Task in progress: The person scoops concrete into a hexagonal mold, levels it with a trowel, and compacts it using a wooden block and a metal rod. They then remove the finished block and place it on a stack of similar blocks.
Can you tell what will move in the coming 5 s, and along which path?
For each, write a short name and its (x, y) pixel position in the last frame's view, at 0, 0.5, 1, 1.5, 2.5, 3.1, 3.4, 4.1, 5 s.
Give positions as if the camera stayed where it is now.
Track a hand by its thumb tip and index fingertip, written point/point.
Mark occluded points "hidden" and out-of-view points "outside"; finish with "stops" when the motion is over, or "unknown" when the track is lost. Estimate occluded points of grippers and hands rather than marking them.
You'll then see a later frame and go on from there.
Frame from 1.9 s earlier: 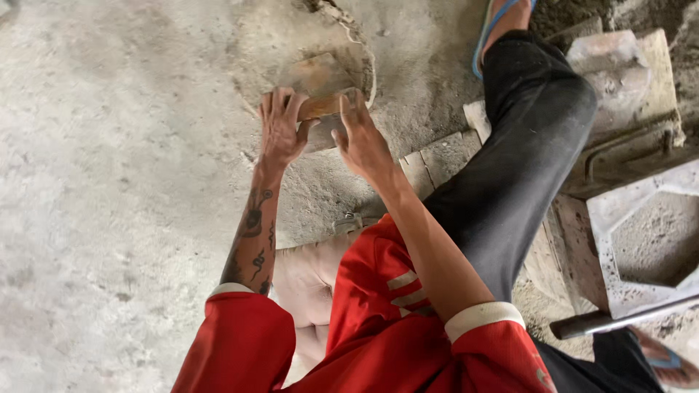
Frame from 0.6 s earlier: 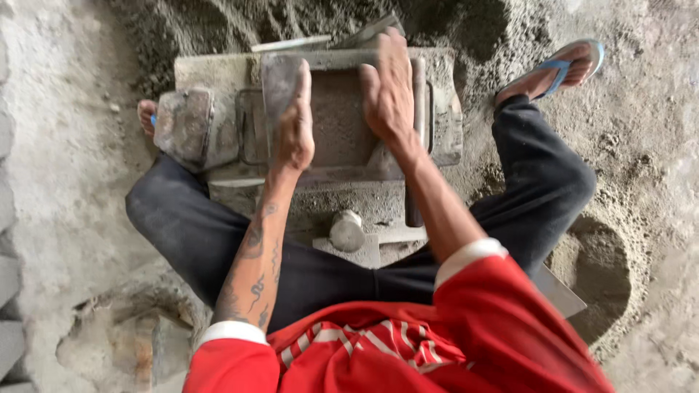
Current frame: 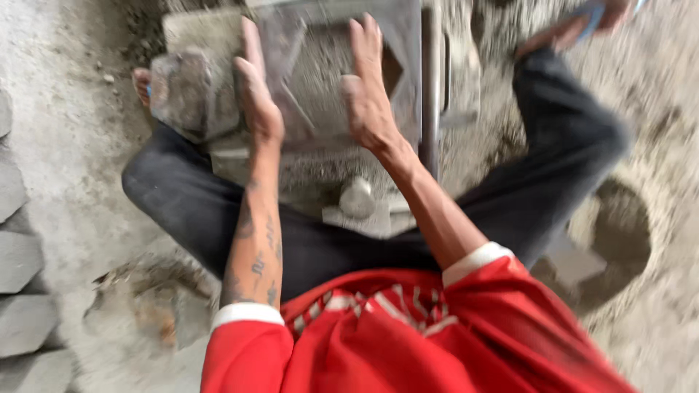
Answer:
flat rectangular metal trowel: (572, 260) (572, 260) (572, 260) (572, 260) (629, 288) outside (645, 128) (357, 35) (311, 97)
left hand: (245, 73)/(250, 30) (289, 52)/(261, 16) (325, 63)/(340, 51) (360, 85)/(359, 37) (626, 234)/(609, 235) outside (610, 77)/(621, 74) (183, 43)/(203, 40) (211, 25)/(228, 25)
right hand: (346, 90)/(356, 35) (359, 109)/(377, 65) (424, 71)/(429, 33) (547, 89)/(564, 56) (686, 307)/(669, 313) outside (675, 126)/(674, 138) (369, 28)/(397, 18) (333, 96)/(334, 113)

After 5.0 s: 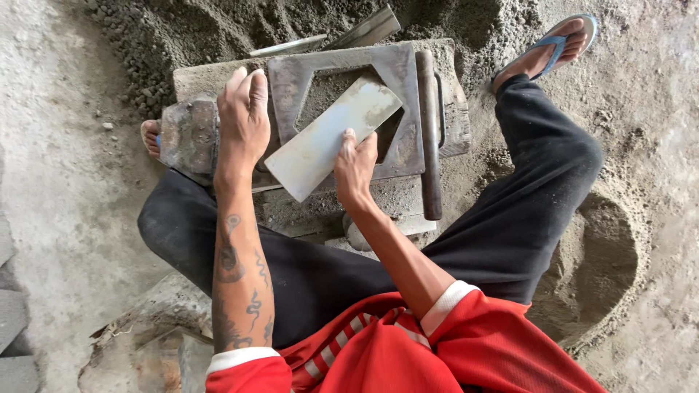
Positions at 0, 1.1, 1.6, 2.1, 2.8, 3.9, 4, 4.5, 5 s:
flat rectangular metal trowel: (332, 136) (423, 158) (387, 141) (354, 159) (434, 156) (396, 132) (396, 128) (377, 139) (411, 134)
left hand: (258, 83)/(261, 79) (385, 116)/(337, 72) (315, 97)/(308, 70) (303, 127)/(302, 100) (360, 133)/(329, 89) (340, 114)/(336, 98) (334, 119)/(332, 117) (291, 115)/(288, 126) (328, 160)/(318, 144)
right hand: (353, 134)/(354, 149) (433, 149)/(426, 143) (391, 131)/(410, 148) (360, 149)/(374, 163) (438, 146)/(460, 161) (410, 160)/(408, 152) (412, 152)/(411, 143) (381, 122)/(395, 138) (429, 123)/(415, 132)

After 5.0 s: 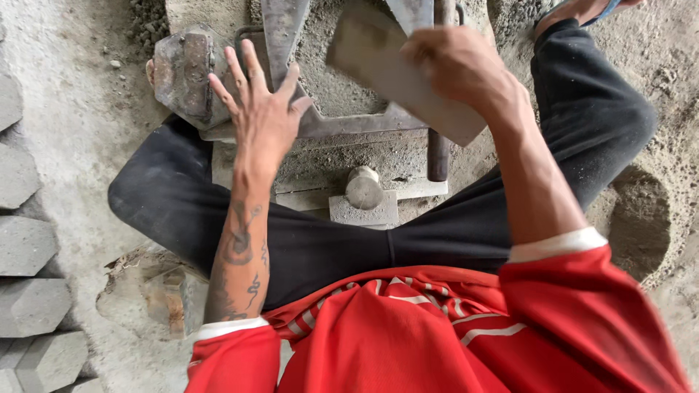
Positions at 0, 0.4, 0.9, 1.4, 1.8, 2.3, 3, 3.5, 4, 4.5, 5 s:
flat rectangular metal trowel: (402, 72) (476, 66) outside (301, 108) (493, 49) (666, 222) (488, 241) (520, 237) (684, 203) (577, 46) (418, 49)
left hand: (312, 103)/(302, 83) (377, 83)/(359, 88) (239, 29)/(249, 61) (173, 8)/(199, 25) (336, 40)/(334, 45) outside (560, 201)/(544, 202) (587, 203)/(571, 205) outside (318, 25)/(325, 3) (287, 53)/(281, 14)
right hand: (426, 60)/(410, 71) (490, 58)/(497, 86) outside (324, 96)/(328, 116) (518, 11)/(517, 19) (667, 228)/(659, 221) (484, 245)/(478, 247) (508, 245)/(509, 248) (658, 223)/(668, 224) (565, 85)/(575, 90) (403, 87)/(400, 70)

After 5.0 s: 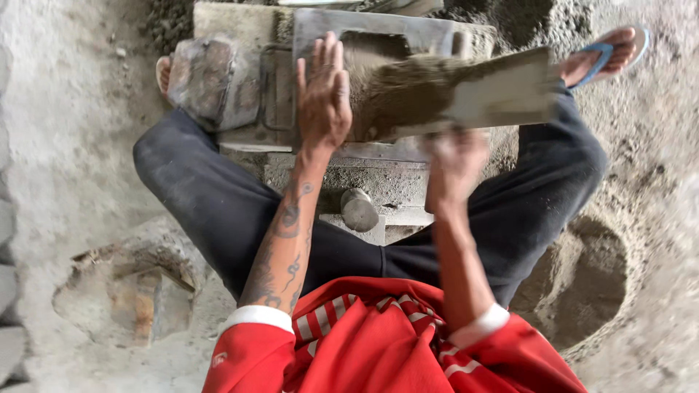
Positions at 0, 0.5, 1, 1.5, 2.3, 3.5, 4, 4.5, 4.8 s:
flat rectangular metal trowel: (464, 98) (446, 82) (447, 103) (464, 88) (356, 89) (459, 97) (476, 101) stops
left hand: (340, 80)/(337, 44) (381, 134)/(382, 134) (382, 111)/(385, 108) (368, 64)/(355, 79) (289, 16)/(285, 11) (348, 81)/(335, 85) (338, 86)/(330, 79) (341, 85)/(326, 79) (348, 76)/(334, 74)
right hand: (444, 128)/(444, 113) (451, 76)/(459, 71) (445, 117)/(451, 119) (462, 103)/(470, 100) (364, 105)/(378, 107) (465, 93)/(461, 110) (482, 101)/(476, 121) (479, 102)/(473, 123) (481, 99)/(481, 126)

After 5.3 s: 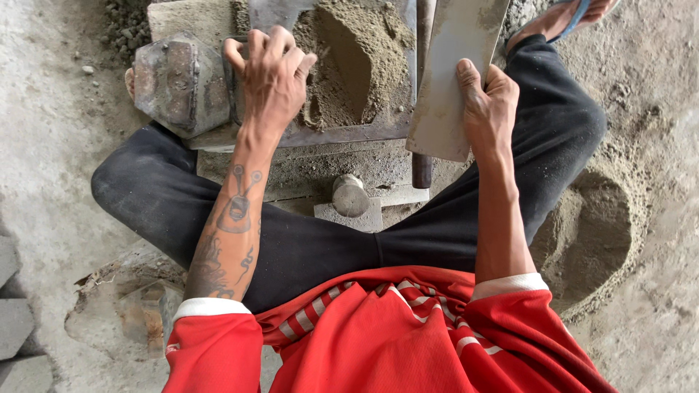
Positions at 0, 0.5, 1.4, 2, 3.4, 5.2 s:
flat rectangular metal trowel: (457, 68) (483, 82) (379, 51) (347, 19) (332, 48) (301, 54)
left hand: (318, 61)/(300, 73) (412, 114)/(397, 114) (273, 15)/outside (183, 1)/(187, 13) outside (295, 50)/(297, 23)
right hand: (464, 65)/(464, 92) (486, 80)/(479, 101) (389, 60)/(402, 74) (362, 52)/(360, 67) (369, 66)/(352, 52) (319, 82)/(323, 106)

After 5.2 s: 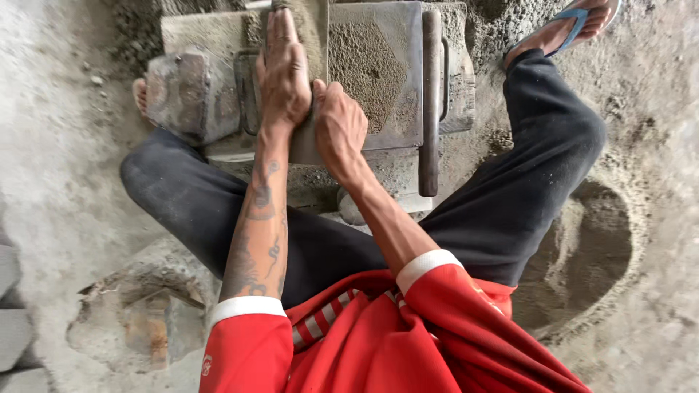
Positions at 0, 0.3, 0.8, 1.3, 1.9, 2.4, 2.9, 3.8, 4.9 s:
flat rectangular metal trowel: (308, 60) (416, 87) (636, 211) (552, 231) (584, 222) (557, 230) stops
left hand: (302, 57)/(304, 32) (409, 60)/(412, 44) outside/(687, 153) (526, 216)/(509, 211) (603, 185)/(615, 167) (280, 72)/(255, 58) (288, 79)/(263, 47) (301, 57)/(270, 11) (300, 32)/outside
right hand: (325, 88)/(328, 112) (419, 93)/(405, 91) (642, 221)/(628, 244) (556, 234)/(547, 243) (537, 212)/(530, 209) (573, 83)/(568, 69) (479, 83)/(470, 79) (384, 57)/(405, 5) (399, 14)/outside

